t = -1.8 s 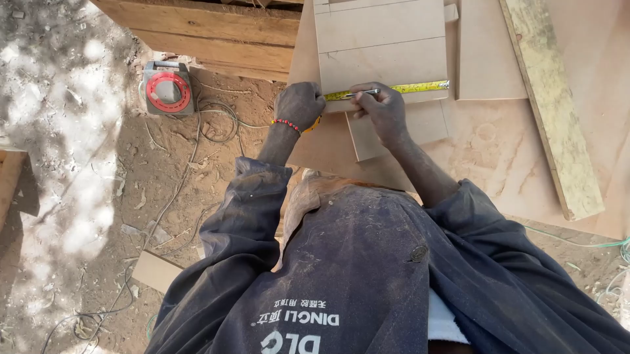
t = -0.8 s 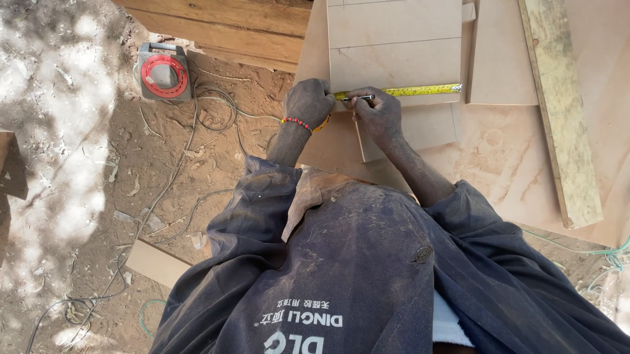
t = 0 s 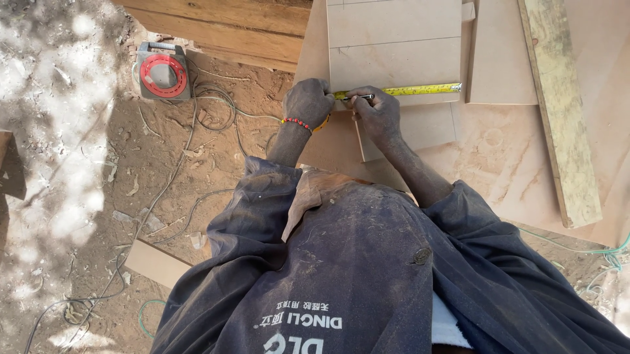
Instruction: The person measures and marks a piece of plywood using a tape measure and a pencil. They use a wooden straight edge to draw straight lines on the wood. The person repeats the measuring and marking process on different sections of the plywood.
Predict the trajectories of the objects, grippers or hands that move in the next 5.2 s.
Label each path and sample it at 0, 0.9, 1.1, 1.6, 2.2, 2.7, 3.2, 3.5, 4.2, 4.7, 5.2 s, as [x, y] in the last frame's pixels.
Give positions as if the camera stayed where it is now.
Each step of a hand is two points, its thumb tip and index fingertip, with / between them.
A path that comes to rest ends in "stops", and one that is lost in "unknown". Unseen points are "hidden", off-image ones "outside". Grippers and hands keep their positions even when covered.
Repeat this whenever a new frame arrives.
yellow tape measure: [320, 122] [406, 132] [478, 135] [497, 147] stops
pencil: [359, 97] hidden hidden [603, 130] hidden hidden [460, 157] [444, 158] stops
marked plywood panel with tab: [395, 51] [395, 51] [395, 51] [383, 46] [392, 81] [369, 80] [357, 71] stops
long wooden straight edge: [560, 108] [560, 108] [560, 108] [562, 85] [561, 72] [501, 110] [425, 74] [417, 84] [417, 93] stops
left hand: [327, 98]/[327, 103] [393, 108]/[392, 117] [351, 111]/[356, 119] [319, 81]/[311, 82] [364, 6]/[337, 8] [389, 27]/[400, 25] [423, 45]/[392, 10] [412, 43]/[389, 7] [429, 50]/[389, 3] [422, 52]/[387, 4] [421, 52]/[388, 3]
right hand: [355, 98]/[349, 95] [397, 129]/[411, 108] [477, 126]/[499, 114] [543, 130]/[599, 121] [540, 152]/[583, 133] [470, 177]/[494, 169] [410, 174]/[444, 154] [405, 168]/[435, 148] [418, 159]/[434, 144] stops

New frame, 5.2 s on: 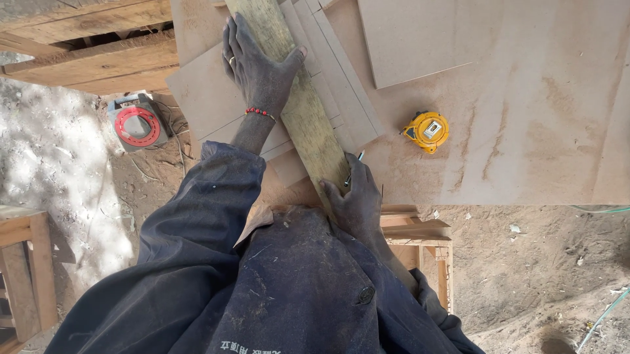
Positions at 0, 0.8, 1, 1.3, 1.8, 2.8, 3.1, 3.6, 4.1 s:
pencil: [354, 167] [354, 166] [355, 166] [354, 166] [354, 167] [306, 55] outside [361, 151] [435, 123]
marked plywood panel with tab: [246, 95] [246, 95] [246, 95] [246, 95] [246, 95] [246, 95] [246, 95] [246, 95] [261, 90]
long wooden straight edge: [298, 105] [300, 104] [299, 102] [301, 98] [296, 99] [263, 93] [243, 101] [75, 120] [147, 126]
left hand: [302, 51]/[235, 16] [300, 52]/[236, 16] [301, 52]/[236, 16] [300, 51]/[236, 16] [302, 50]/[239, 17] [288, 37]/[244, 12] [288, 34]/[243, 11] [287, 38]/[241, 12] [249, 131]/[255, 119]
right hand: [324, 180]/[346, 156] [323, 180]/[344, 155] [323, 179]/[345, 155] [323, 179]/[345, 156] [326, 178]/[345, 155] [310, 55]/[321, 59] outside/[297, 6] [314, 203]/[347, 156] [376, 163]/[420, 119]

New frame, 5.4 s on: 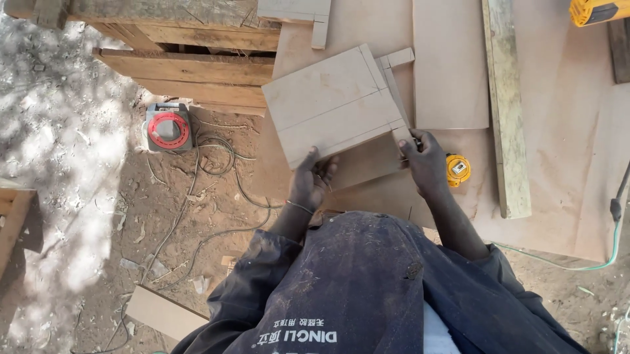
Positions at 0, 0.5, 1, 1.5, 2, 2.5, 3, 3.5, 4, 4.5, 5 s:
yellow tape measure: [457, 170] [457, 170] [457, 170] [457, 170] [457, 170] [457, 170] [450, 168] [350, 178] [348, 184] [320, 217] [285, 188]
pencil: [415, 144] [497, 61] [374, 14] [365, 120] [351, 131] [354, 130] [464, 151] [367, 176] [362, 175] [385, 147] [413, 92]
marked plywood panel with tab: [333, 106] [347, 91] [334, 71] [341, 102] [342, 103] [342, 103] [337, 96] stops
left hand: [314, 147]/[320, 154] [310, 118]/[274, 90] [329, 144]/[316, 127] [316, 144]/[311, 143] [319, 144]/[310, 144] [318, 143]/[309, 143] [286, 129]/[284, 133] [339, 158]/[362, 164] [352, 187]/[354, 166] [331, 202]/[327, 198] [289, 171]/[288, 172]
right hand: [405, 139]/[411, 131] [456, 65]/[471, 40] [336, 41]/[329, 25] [362, 117]/[357, 118] [344, 133]/[341, 129] [347, 133]/[345, 127] [436, 181]/[455, 150] [355, 184]/[348, 160] [349, 189]/[349, 176] [382, 159]/[380, 150] [406, 99]/[404, 93]

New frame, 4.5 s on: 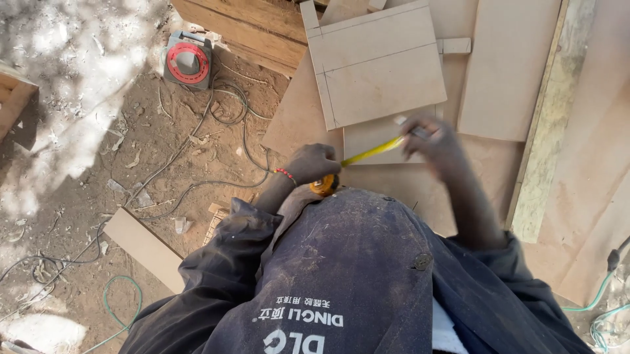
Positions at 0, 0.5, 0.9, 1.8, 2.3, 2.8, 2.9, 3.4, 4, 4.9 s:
yellow tape measure: [324, 183] [295, 148] [304, 142] [303, 97] [308, 149] [308, 146] [307, 147] [320, 142] [322, 148] [321, 148]
pencil: [413, 128] [456, 82] [457, 79] [449, 32] [455, 91] [455, 84] [462, 85] [372, 89] [362, 87] [368, 85]
left hand: [340, 171]/[336, 167] [307, 128]/[305, 128] [314, 123]/[312, 124] [308, 76]/[311, 76] [321, 127]/[323, 130] [321, 122]/[324, 124] [321, 123]/[323, 125] [323, 117]/[325, 119] [322, 122]/[328, 125] [324, 122]/[328, 126]
right hand: [406, 140]/[407, 130] [447, 88]/[446, 81] [446, 88]/[445, 81] [441, 43]/[434, 38] [449, 103]/[444, 97] [445, 96]/[441, 88] [456, 90]/[457, 77] [366, 91]/[362, 86] [355, 91]/[352, 89] [362, 89]/[357, 87]

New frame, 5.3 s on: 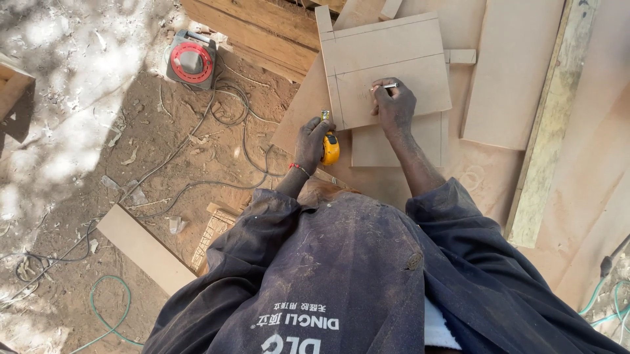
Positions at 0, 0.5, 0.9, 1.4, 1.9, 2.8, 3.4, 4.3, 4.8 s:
yellow tape measure: [330, 148] [330, 148] [328, 149] [332, 153] [292, 141] [285, 138] [317, 138] [324, 138] [324, 139]
pencil: [384, 87] [394, 84] [391, 85] [369, 90] [483, 76] [463, 87] [431, 62] [383, 86] [380, 90]
left hand: [331, 123]/[336, 129] [332, 123]/[338, 128] [330, 121]/[336, 127] [337, 124]/[339, 131] [304, 120]/[302, 123] [297, 118]/[291, 122] [326, 107]/[320, 120] [328, 107]/[332, 119] [329, 108]/[333, 119]
right hand: [376, 91]/[371, 89] [383, 89]/[379, 88] [386, 87]/[381, 85] [361, 97]/[356, 99] [467, 83]/[462, 79] [449, 89]/[446, 87] [412, 65]/[405, 65] [374, 89]/[371, 90] [374, 92]/[369, 93]

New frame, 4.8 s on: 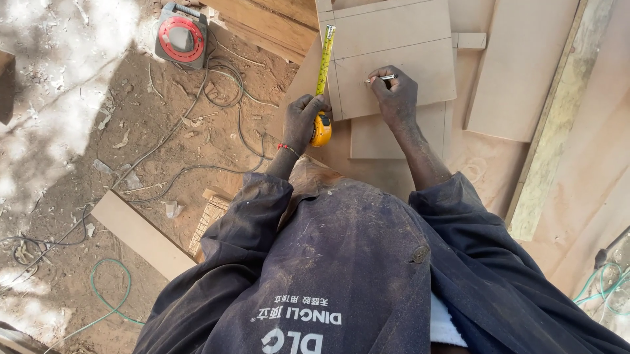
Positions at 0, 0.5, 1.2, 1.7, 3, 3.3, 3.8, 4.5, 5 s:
pencil: [381, 78] [382, 79] [379, 78] [384, 73] [393, 69] stops
right hand: [374, 80]/[369, 80] [375, 80]/[370, 81] [374, 79]/[370, 80] [376, 75]/[371, 78] [387, 72]/[381, 74] stops

